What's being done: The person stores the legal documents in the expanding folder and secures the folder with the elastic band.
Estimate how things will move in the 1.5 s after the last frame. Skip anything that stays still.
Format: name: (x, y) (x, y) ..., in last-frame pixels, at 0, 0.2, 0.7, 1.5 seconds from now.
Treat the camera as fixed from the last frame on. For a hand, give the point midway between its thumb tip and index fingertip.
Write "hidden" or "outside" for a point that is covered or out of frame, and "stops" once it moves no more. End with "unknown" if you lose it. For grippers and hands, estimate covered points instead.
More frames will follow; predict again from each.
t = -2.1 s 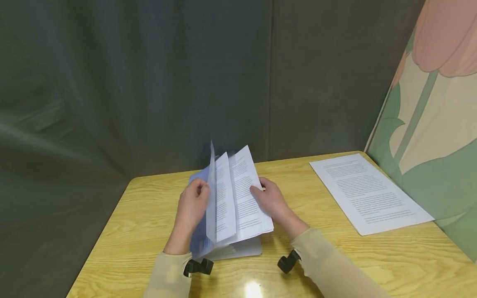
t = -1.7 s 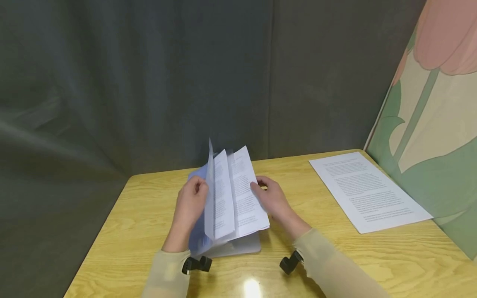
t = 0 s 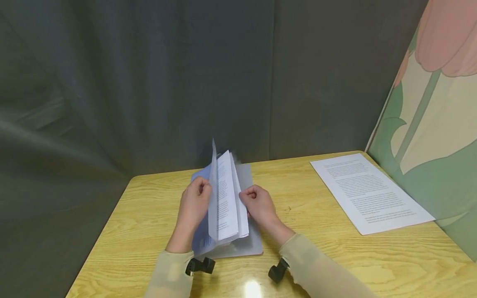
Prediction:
right hand: (247, 195) (246, 197) (248, 198) (265, 189)

